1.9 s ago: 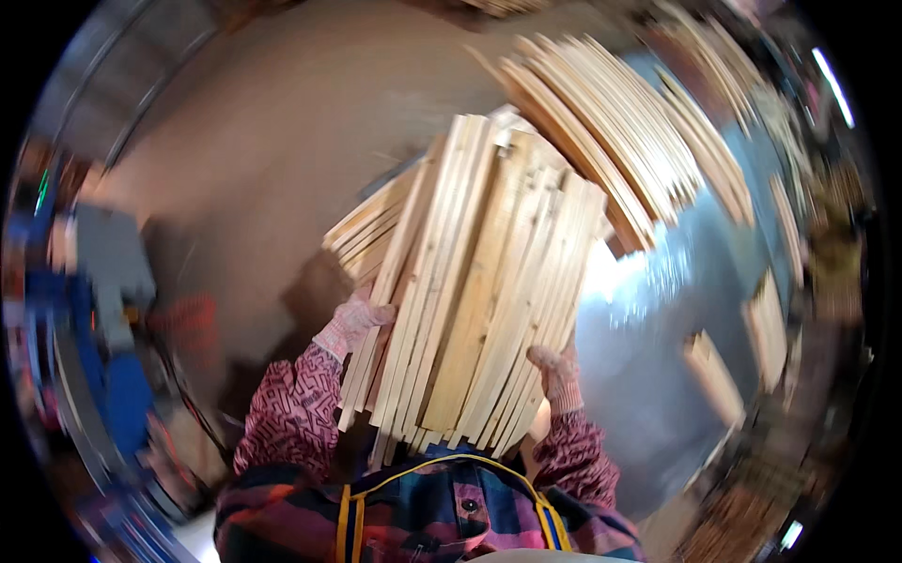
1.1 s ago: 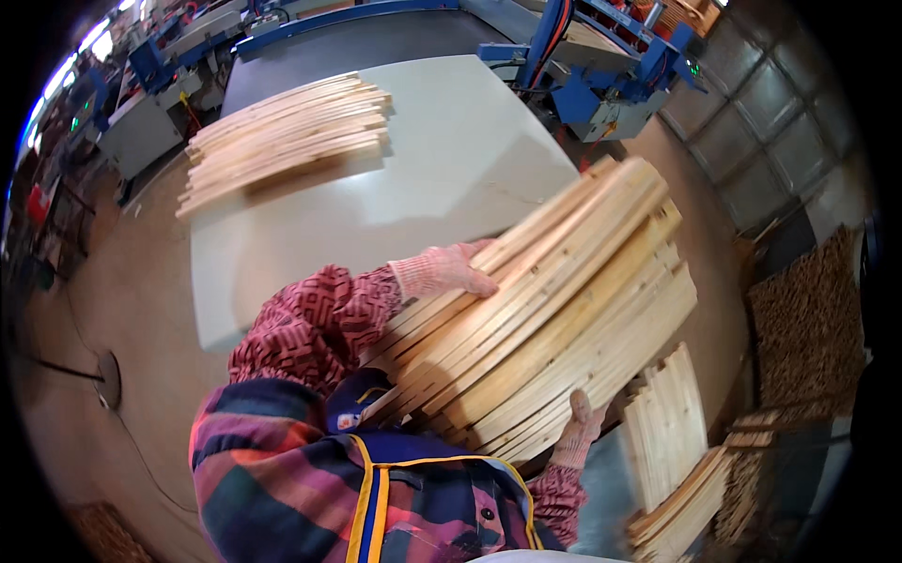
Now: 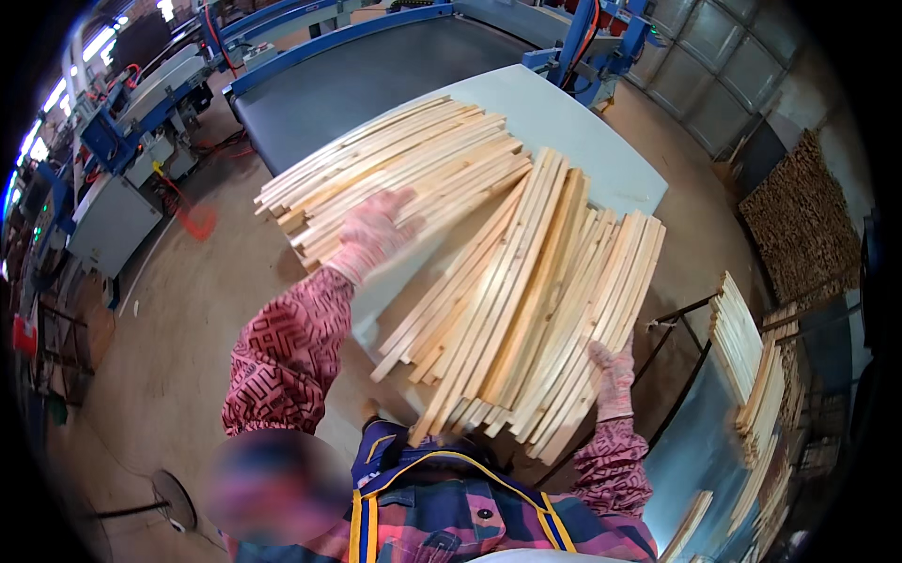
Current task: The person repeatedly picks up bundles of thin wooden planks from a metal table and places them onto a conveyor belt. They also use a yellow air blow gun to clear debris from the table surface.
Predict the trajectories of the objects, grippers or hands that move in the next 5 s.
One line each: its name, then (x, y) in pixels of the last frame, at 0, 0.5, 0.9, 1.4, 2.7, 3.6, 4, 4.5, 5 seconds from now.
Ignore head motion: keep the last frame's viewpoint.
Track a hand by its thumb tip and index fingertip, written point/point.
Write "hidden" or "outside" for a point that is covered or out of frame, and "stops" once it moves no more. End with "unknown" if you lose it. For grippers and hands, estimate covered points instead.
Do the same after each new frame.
wide bundle of pale and amber planks: (528, 303) (573, 325) (575, 335) (519, 260) (424, 177) (541, 58) stops
flat batch of pale planks: (395, 172) (422, 199) (446, 188) (391, 137) (469, 48) stops
narrow bunch of a few planks: hidden hidden hidden hidden (435, 186) (471, 234) (480, 242) stops
small stacked bunch of planks: hidden hidden hidden hidden (378, 106) (456, 172) (438, 226) (456, 215) (456, 215)
left hand: (424, 220)/(406, 189) (320, 221)/(326, 170) (341, 221)/(354, 167) (299, 154)/(309, 117) (364, 141)/(375, 98) (440, 172)/(448, 139) (422, 215)/(448, 205) (285, 65)/(280, 52) (287, 70)/(283, 59)
right hand: (597, 346)/(626, 316) (612, 371)/(614, 359) (624, 396)/(618, 389) (540, 260)/(547, 265) (462, 183)/(462, 186) (496, 226)/(498, 227) (488, 244)/(519, 269) (502, 407)/(521, 421) (419, 426)/(422, 425)

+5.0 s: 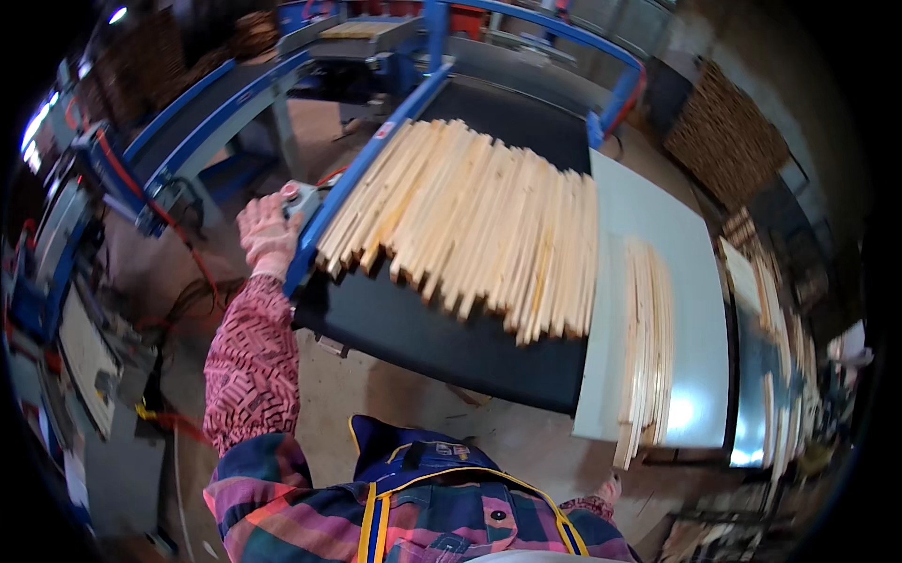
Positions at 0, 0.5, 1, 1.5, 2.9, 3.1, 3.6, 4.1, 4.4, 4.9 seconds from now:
wide flat bundle of thin planks: (740, 277) (740, 277) (740, 277) (740, 277) (740, 277) (740, 277) (740, 277) (724, 290) (732, 294) (728, 301)
left hand: (298, 217)/(278, 197) (558, 415)/(574, 383) (688, 524)/(714, 505) (693, 467)/(698, 456) (718, 327)/(712, 317) (722, 305)/(718, 297) (712, 267)/(709, 254) (709, 262)/(704, 256) (710, 272)/(707, 271) (716, 285)/(706, 282)
right hand: (607, 470)/(603, 469) (548, 493)/(546, 492) (588, 522)/(589, 522) (646, 516)/(643, 517) (702, 354)/(700, 353) (702, 331)/(699, 332) (718, 322)/(715, 324) (726, 319)/(722, 324) (735, 325)/(732, 332) (732, 331)/(734, 342)

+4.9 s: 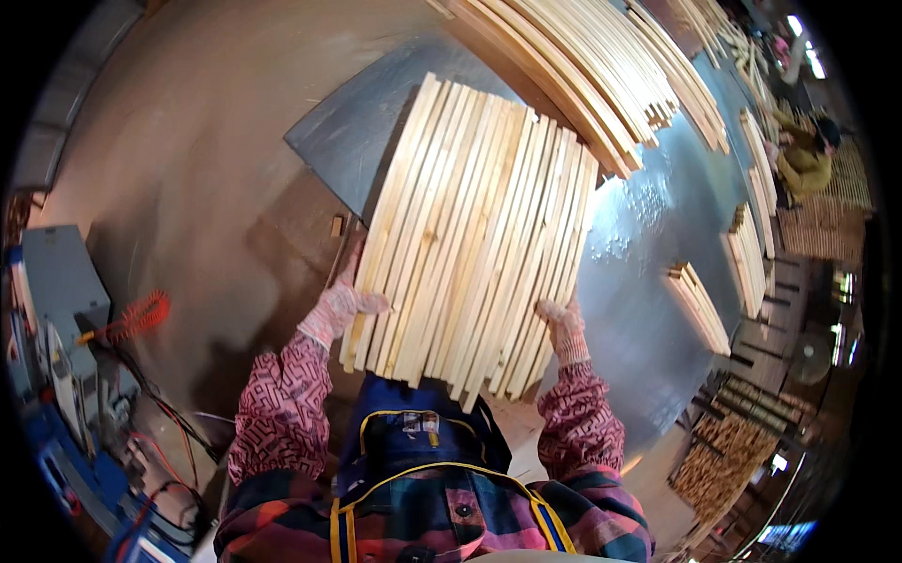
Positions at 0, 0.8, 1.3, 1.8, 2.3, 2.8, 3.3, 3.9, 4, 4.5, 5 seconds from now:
wide flat bundle of thin planks: (472, 239) (480, 391) (472, 504) (483, 467) (603, 406) (661, 451) (661, 451) hidden hidden hidden hidden
single pale wooden plank: hidden hidden hidden hidden hidden hidden hidden hidden hidden (699, 278) (720, 274)
left hand: (386, 306)/(368, 245) (471, 468)/(407, 434) (457, 507)/(401, 515) (404, 491)/(390, 499) (501, 488)/(487, 502) (663, 385)/(668, 375) (702, 322)/(702, 310) (685, 292)/(678, 289) (683, 291)/(677, 289) (695, 292)/(691, 296) (716, 308)/(707, 306)
right hand: (542, 304)/(571, 272) (582, 337)/(574, 311) (470, 349)/(432, 316) (473, 339)/(451, 299) (562, 364)/(538, 318) (631, 373)/(626, 349) (680, 314)/(674, 309) (682, 336)/(681, 338) (687, 342)/(688, 346) (697, 319)/(690, 321) (704, 328)/(696, 329)

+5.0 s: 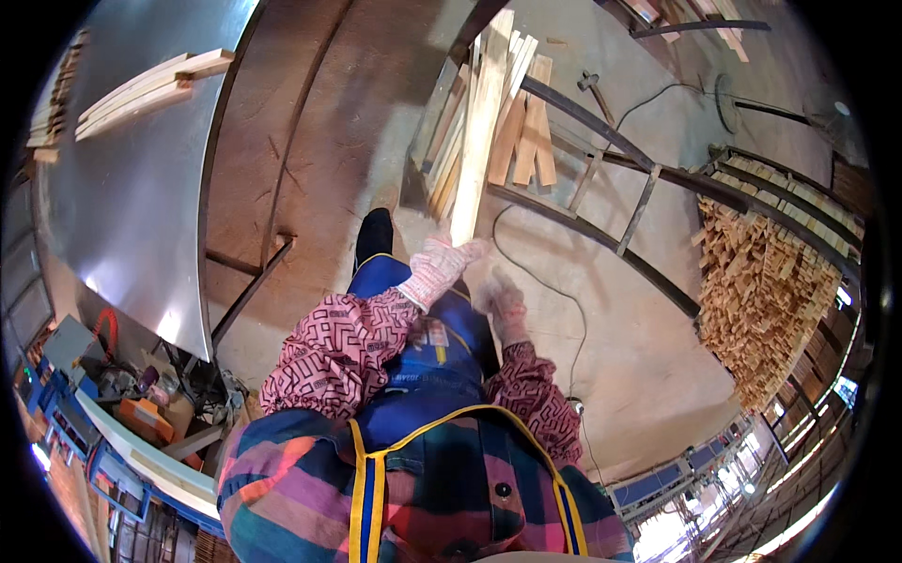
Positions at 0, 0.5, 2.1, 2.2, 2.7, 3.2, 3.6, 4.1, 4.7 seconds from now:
single pale wooden plank: (482, 129) (572, 180) (829, 318) (835, 298) hidden hidden hidden hidden hidden
small bundle of whitish planks: (472, 120) (472, 120) (472, 120) (472, 120) (472, 120) (472, 120) (472, 120) (469, 107) (484, 105)
left hand: (478, 242)/(461, 242) (522, 299)/(513, 291) (661, 249)/(648, 252) (660, 261)/(648, 263) (695, 278)/(684, 260) (426, 282)/(411, 274) (471, 327)/(462, 321) (412, 220)/(392, 219) (479, 206)/(455, 176)
right hand: (491, 279)/(492, 271) (527, 315)/(517, 305) (816, 319)/(817, 323) (810, 314)/(810, 315) (647, 293)/(641, 290) (542, 257)/(542, 255) (430, 118)/(448, 126) (503, 160)/(502, 153) (505, 144)/(493, 144)

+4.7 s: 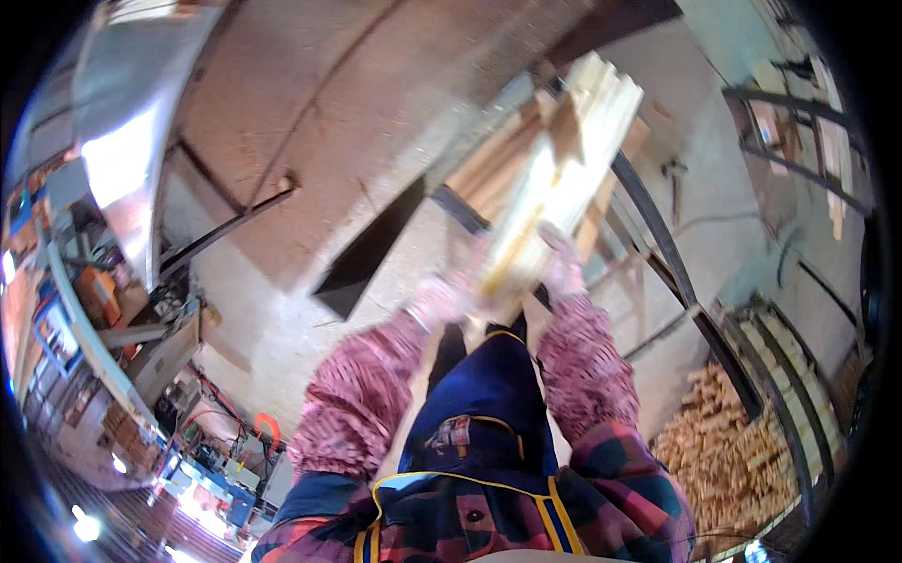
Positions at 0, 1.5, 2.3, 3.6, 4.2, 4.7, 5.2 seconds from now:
narrow bunch of a few planks: hidden (109, 429) (116, 418) (131, 405) stops
small stacked bunch of planks: hidden (112, 439) (119, 425) (134, 408) (140, 401) stops
wide flat bundle of thin planks: hidden (103, 410) (112, 402) (125, 403) (130, 395) (82, 380) (82, 380)
small bundle of whitish planks: (557, 183) (97, 371) (100, 388) (119, 399) (122, 400) (113, 398) (113, 398)
left hand: (490, 294)/(482, 244) (132, 412)/(122, 396) (142, 415)/(138, 410) (144, 428)/(139, 431) (142, 425)/(139, 425) (139, 429)/(137, 432) (143, 431)/(143, 436)
right hand: (557, 233)/(544, 222) (108, 357)/(113, 346) (94, 355)/(101, 342) (124, 388)/(116, 368) (118, 388)/(110, 374) (145, 396)/(132, 391) (147, 415)/(139, 408)

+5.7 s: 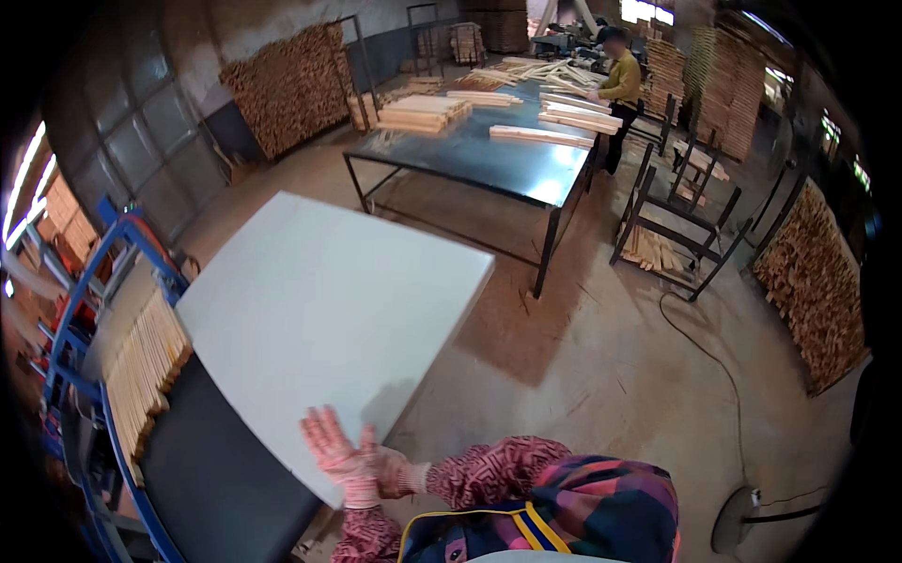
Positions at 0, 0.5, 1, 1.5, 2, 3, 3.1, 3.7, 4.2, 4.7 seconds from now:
slim bundle of wooden planks: (540, 135) (540, 135) (540, 135) (540, 135) (540, 135) (547, 138) (552, 137) (574, 127) stops
left hand: (370, 423)/(325, 406) (551, 361)/(539, 344) (577, 304)/(567, 303) (599, 248)/(589, 251) (602, 190)/(592, 191) (558, 148)/(540, 146) (564, 148)/(546, 145) (598, 141)/(580, 140) stops
right hand: (363, 474)/(346, 459) (653, 392)/(659, 388) (630, 375)/(629, 370) (661, 333)/(661, 336) (640, 209)/(639, 215) (609, 129)/(608, 130) (608, 120)/(607, 121) (591, 108)/(590, 106) (594, 116)/(592, 115) (598, 117)/(595, 113)

